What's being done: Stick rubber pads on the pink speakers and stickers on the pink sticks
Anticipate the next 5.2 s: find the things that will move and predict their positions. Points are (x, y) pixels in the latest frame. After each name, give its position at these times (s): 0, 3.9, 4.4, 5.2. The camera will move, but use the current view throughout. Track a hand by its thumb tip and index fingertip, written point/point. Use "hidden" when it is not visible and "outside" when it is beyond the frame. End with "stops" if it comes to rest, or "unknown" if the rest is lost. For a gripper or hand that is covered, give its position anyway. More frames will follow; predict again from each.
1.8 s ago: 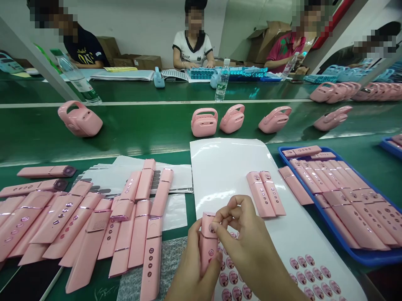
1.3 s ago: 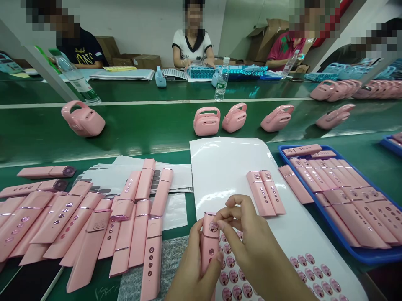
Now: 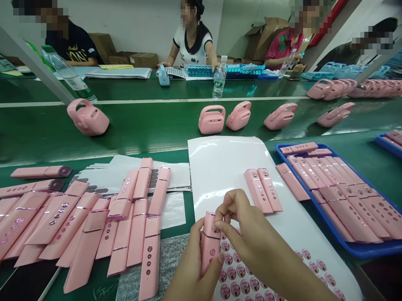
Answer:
pink stick with buttons: (210, 248) (253, 192) stops

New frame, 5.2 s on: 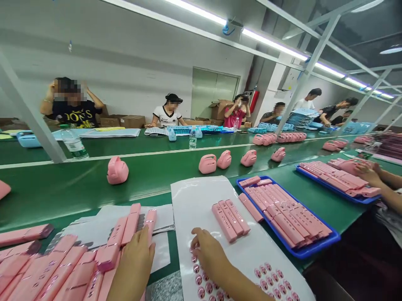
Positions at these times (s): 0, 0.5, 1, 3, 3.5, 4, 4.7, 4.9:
pink stick with buttons: (149, 228) (154, 253) outside (220, 221) (221, 229) stops
pink stick with buttons: (112, 242) (112, 242) (112, 242) (112, 242) (114, 240) (128, 267) outside (172, 297)
round pink cartoon sticker: hidden hidden hidden hidden hidden hidden (197, 263) (190, 273)
left hand: (147, 240)/(149, 229) (157, 241)/(153, 232) (171, 274)/(187, 290) unknown
right hand: (200, 253)/(189, 238) (196, 248)/(193, 233) (194, 246)/(205, 234) (218, 224)/(212, 210) (206, 253)/(197, 234) (203, 254)/(200, 240) (197, 252)/(207, 241) (189, 261)/(199, 249)

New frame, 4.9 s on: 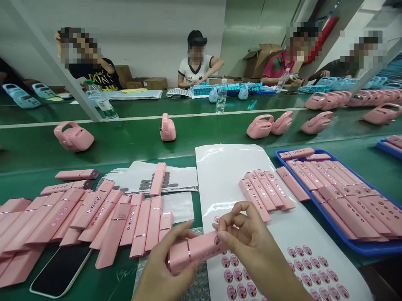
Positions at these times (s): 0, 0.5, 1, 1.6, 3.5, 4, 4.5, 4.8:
pink stick with buttons: (197, 250) (196, 263) (196, 264) (199, 265) hidden hidden hidden hidden
pink stick with buttons: (279, 190) (279, 190) (279, 190) (279, 190) (288, 171) outside outside outside
round pink cartoon sticker: (218, 239) (209, 239) (205, 241) (205, 242) hidden hidden hidden hidden
left hand: (200, 249)/(191, 222) (210, 244)/(206, 232) (212, 247)/(209, 235) (213, 247)/(209, 231) (248, 206)/(251, 190) unknown
right hand: (218, 228)/(230, 217) (214, 232)/(223, 220) (213, 234)/(215, 223) (212, 235)/(217, 228) (275, 180)/(275, 160) (386, 195)/(384, 186) (381, 190)/(379, 184) (291, 192)/(294, 166)

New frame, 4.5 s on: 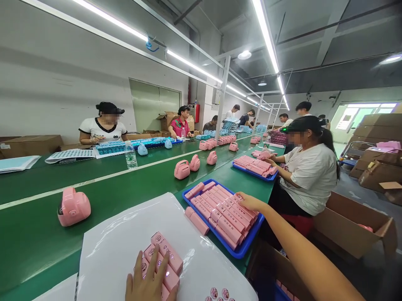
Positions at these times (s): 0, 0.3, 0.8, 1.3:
pink stick with buttons: (168, 253) (168, 253) (176, 224) (219, 192)
left hand: (167, 279)/(165, 254) (160, 268)/(154, 247) (157, 292)/(149, 259) (152, 290)/(145, 258)
right hand: (235, 200)/(235, 195) (186, 241)/(185, 212) (171, 228)/(172, 211) (211, 187)/(212, 183)

